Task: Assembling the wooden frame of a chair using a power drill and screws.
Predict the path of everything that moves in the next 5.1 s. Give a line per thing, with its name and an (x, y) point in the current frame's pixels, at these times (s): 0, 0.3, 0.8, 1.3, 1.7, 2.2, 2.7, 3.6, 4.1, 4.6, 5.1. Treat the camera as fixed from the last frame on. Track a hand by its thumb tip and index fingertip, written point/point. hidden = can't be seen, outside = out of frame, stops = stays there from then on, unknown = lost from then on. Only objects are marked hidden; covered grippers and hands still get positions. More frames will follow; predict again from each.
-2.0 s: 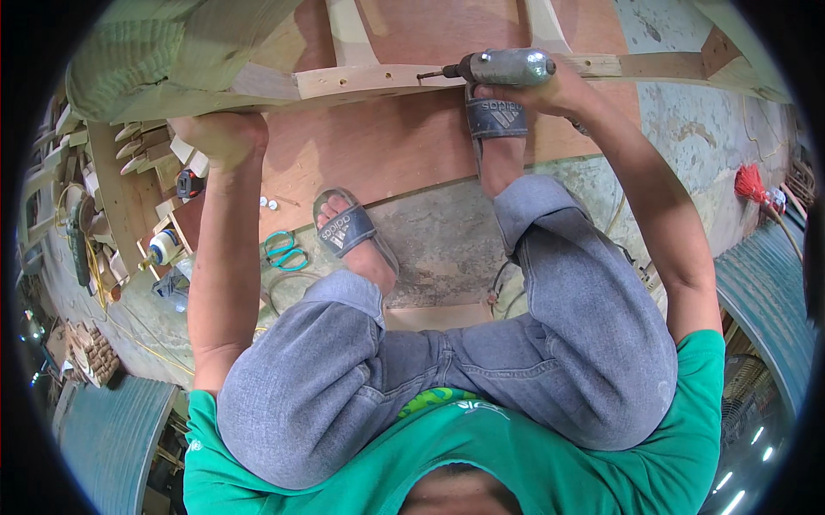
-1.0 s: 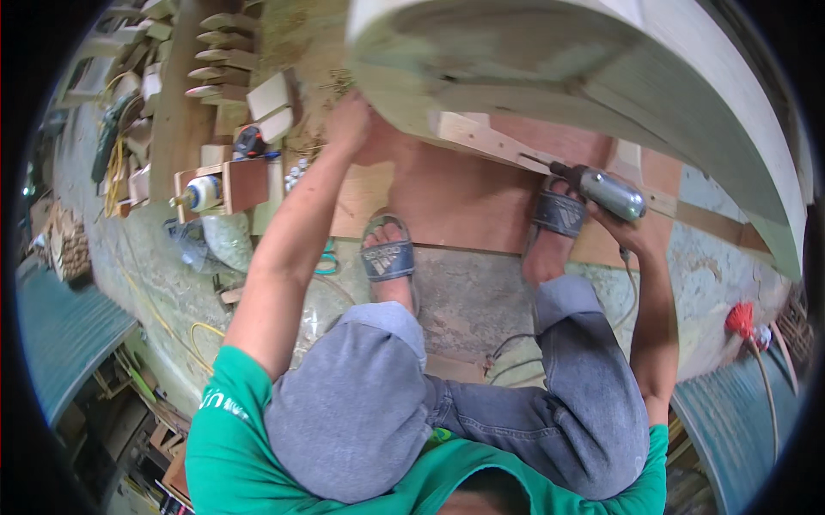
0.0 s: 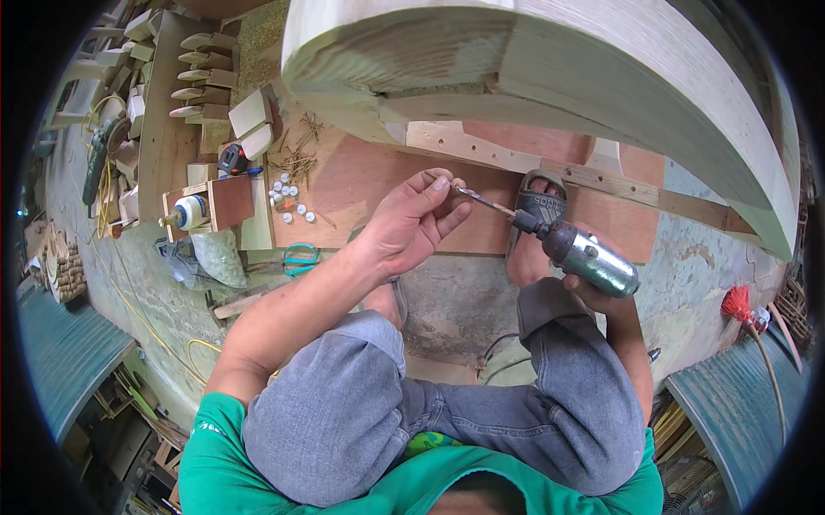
silver pneumatic screwdriver: (589, 257) (600, 254) (574, 239) (595, 178) (586, 182) (565, 142) (536, 157) (557, 161) (557, 153) (634, 269) (556, 340)
wooden chair frame: (541, 90) (541, 90) (541, 90) (543, 93) (512, 92) (382, 82) (367, 71) (382, 69) (377, 65) (508, 64) (599, 128)
brass screw: (452, 187) (466, 177) (452, 151) (453, 146) (444, 144) (442, 138) hidden hidden hidden hidden hidden
left hand: (440, 181)/(446, 177) (459, 174)/(464, 174) (453, 153)/(468, 157) (286, 66)/(305, 44) (299, 74)/(317, 42) (291, 37)/outside (282, 37)/outside (287, 36)/outside (293, 43)/(330, 4) (93, 93)/(124, 27) (775, 248)/(777, 192)
right hand: (562, 290)/(557, 242) (575, 271)/(574, 244) (544, 260)/(556, 232) (562, 208)/(558, 171) (551, 206)/(557, 169) (543, 168)/(545, 153) (536, 185)/(537, 148) (531, 188)/(524, 145) (529, 185)/(528, 154) (613, 273)/(612, 258) (545, 342)/(552, 345)

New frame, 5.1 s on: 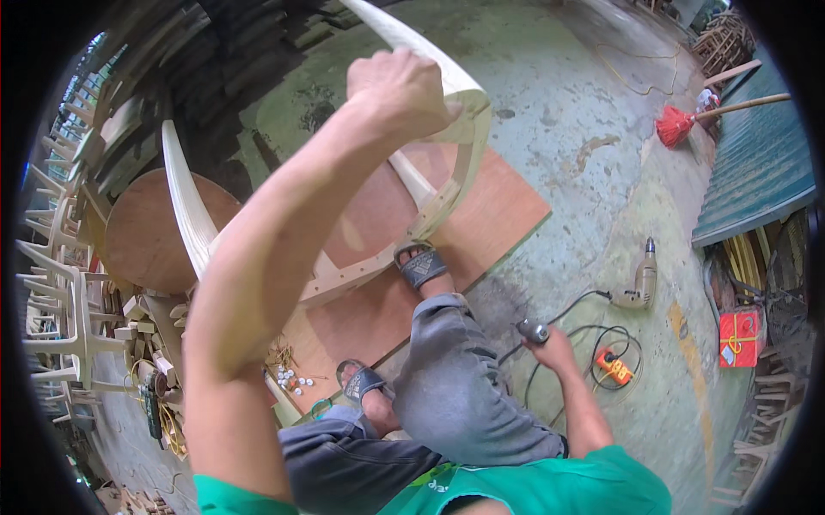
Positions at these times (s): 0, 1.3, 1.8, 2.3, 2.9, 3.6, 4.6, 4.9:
silver pneumatic screwdriver: (534, 332) hidden hidden (500, 260) (474, 264) (476, 266) (447, 263) (440, 259)
wooden chair frame: (380, 200) (364, 175) (314, 227) stops
left hand: (454, 106)/(413, 94) (294, 241)/(271, 218) (270, 313)/(269, 312) (290, 312)/(286, 311) (367, 278)/(376, 278) (365, 275)/(374, 273) (386, 273)/(396, 269) (382, 275)/(393, 271)
right hand: (523, 341)/(538, 338) (549, 345)/(554, 336) (578, 368)/(578, 355) (487, 283)/(494, 268) (462, 290)/(466, 273) (466, 291)/(468, 272) (441, 281)/(442, 268) (431, 279)/(432, 265)

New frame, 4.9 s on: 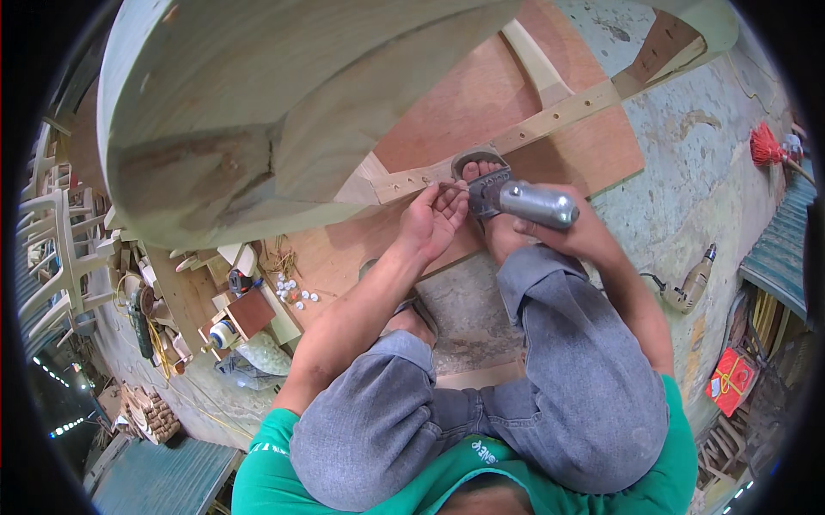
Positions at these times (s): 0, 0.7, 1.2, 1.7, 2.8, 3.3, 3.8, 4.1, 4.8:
silver pneumatic screwdriver: (535, 203) (490, 129) (490, 123) (484, 128) (479, 134) (478, 134) (479, 137) (483, 136) (497, 141)
wooden chair frame: (348, 109) (315, 116) (316, 109) (318, 112) (292, 147) (295, 146) (295, 150) (300, 141) (425, 75)
left hand: (432, 184)/(449, 182) (350, 184)/(325, 141) (350, 178)/(324, 138) (354, 178)/(330, 140) (346, 176)/(326, 141) (348, 175)/(327, 141) (344, 174)/(327, 142) (347, 171)/(330, 140) (275, 237)/(271, 238)
right hand: (518, 229)/(519, 205) (482, 173)/(472, 150) (479, 166)/(470, 147) (472, 166)/(473, 153) (469, 170)/(464, 153) (470, 175)/(466, 165) (468, 172)/(462, 159) (475, 176)/(474, 167) (486, 172)/(492, 157)

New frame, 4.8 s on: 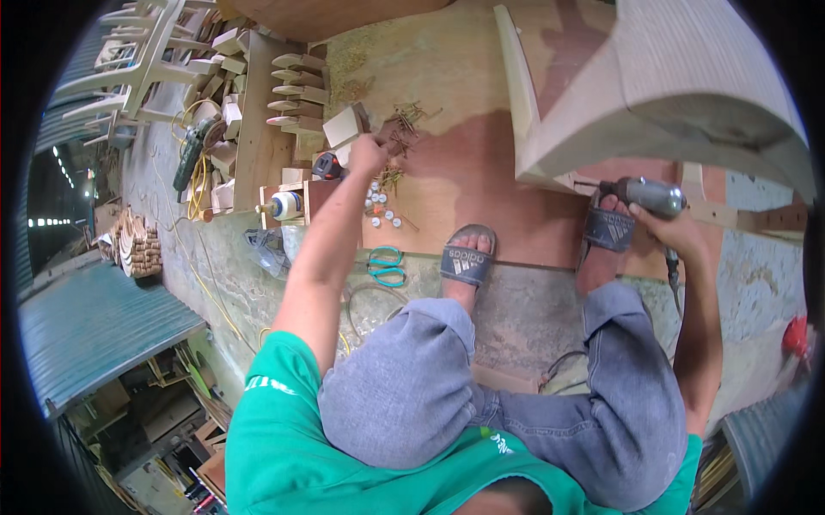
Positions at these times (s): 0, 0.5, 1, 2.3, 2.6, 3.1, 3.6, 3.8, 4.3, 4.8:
silver pneumatic screwdriver: (650, 196) (653, 199) (648, 194) (666, 276) (665, 264) (673, 211) (672, 189) (664, 190) (656, 188) (645, 182)
wooden chair frame: (657, 116) (657, 116) (657, 116) (657, 116) (657, 116) (657, 116) (591, 92) (595, 93) (601, 106) (596, 112)
brass screw: hidden hidden (429, 173) (576, 189) (565, 183) (595, 181) (583, 177) (580, 178) (580, 181) hidden
left hand: (390, 147)/(385, 145) (411, 128)/(403, 129) (418, 159)/(416, 167) (579, 191)/(586, 191) (565, 186)/(575, 189) (473, 139)/(476, 132) (529, 78)/(536, 54) (527, 73)/(539, 53) (535, 78)/(551, 59) (527, 72)/(550, 56)
right hand: (631, 213)/(636, 204) (635, 210)/(641, 201) (635, 214)/(636, 195) (643, 288)/(649, 264) (643, 276)/(646, 254) (656, 231)/(655, 204) (654, 206)/(649, 184) (643, 212)/(638, 190) (649, 198)/(636, 195) (641, 202)/(629, 194)

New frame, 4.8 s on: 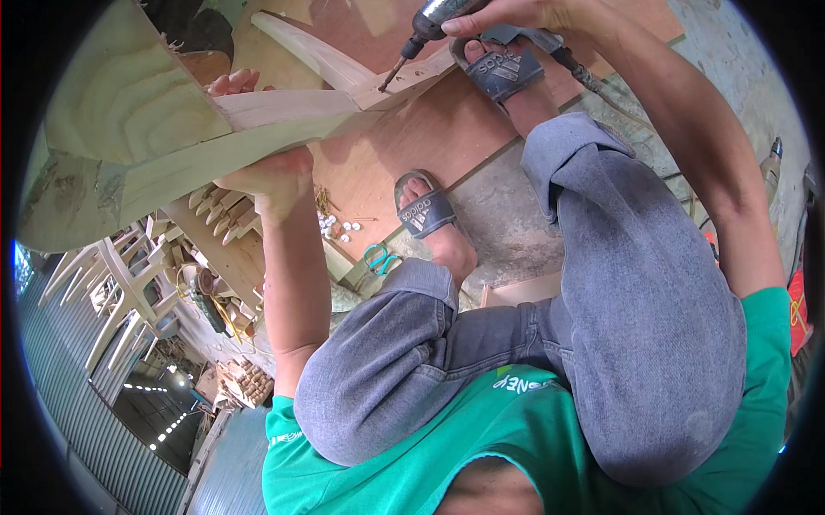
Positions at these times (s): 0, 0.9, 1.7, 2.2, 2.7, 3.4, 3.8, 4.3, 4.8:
silver pneumatic screwdriver: (441, 13) (511, 7) outside (556, 8) (576, 57) (584, 70) (586, 68) (585, 67) (571, 67)
wooden chair frame: (206, 129) outside outside stops
brass screw: hidden hidden hidden hidden (383, 155) (430, 110) (424, 96) (423, 100) (437, 96)
left hand: (201, 136)/(222, 77) (247, 117)/(264, 90) (311, 194)/(308, 191) (318, 177)/(319, 181) (381, 168)/(385, 164) (426, 111)/(429, 108) (421, 100)/(426, 93) (426, 96)/(428, 90) (425, 97)/(433, 91)
right hand: (450, 36)/(452, 37) (502, 29)/(502, 36) (506, 15)/(507, 30) (552, 28)/(545, 33) (574, 80)/(548, 69) (575, 99)/(557, 75) (576, 93)/(563, 77) (579, 89)/(564, 75) (561, 95)/(554, 80)

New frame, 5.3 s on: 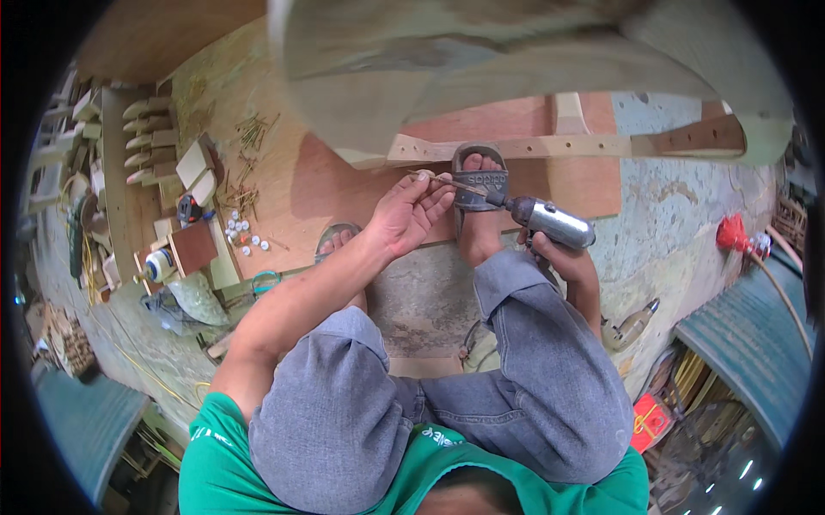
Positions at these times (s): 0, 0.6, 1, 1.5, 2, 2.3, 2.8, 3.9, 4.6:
silver pneumatic screwdriver: (553, 223) (551, 217) (541, 208) (550, 132) (544, 133) (517, 141) (534, 164) (529, 146) (520, 142)
wooden chair frame: (528, 77) (528, 77) (528, 77) (383, 51) (411, 65) (404, 60) (394, 60) (385, 66) (367, 72)
brass screw: (421, 175) (418, 155) (414, 151) (444, 149) (435, 148) (425, 147) (426, 148) hidden hidden
left hand: (422, 177)/(430, 177) (426, 162)/(436, 163) (415, 155)/(426, 155) (270, 94)/(286, 70) (306, 80)/(344, 38) (310, 74)/(343, 37) (309, 85)/(347, 55) (304, 83)/(341, 64) (312, 79)/(354, 62)
right hand: (535, 238)/(529, 219) (528, 230)/(531, 212) (519, 224)/(520, 196) (533, 160)/(523, 139) (521, 155)/(515, 139) (494, 157)/(491, 171) (520, 177)/(508, 173) (509, 171)/(503, 150) (494, 164)/(491, 154)

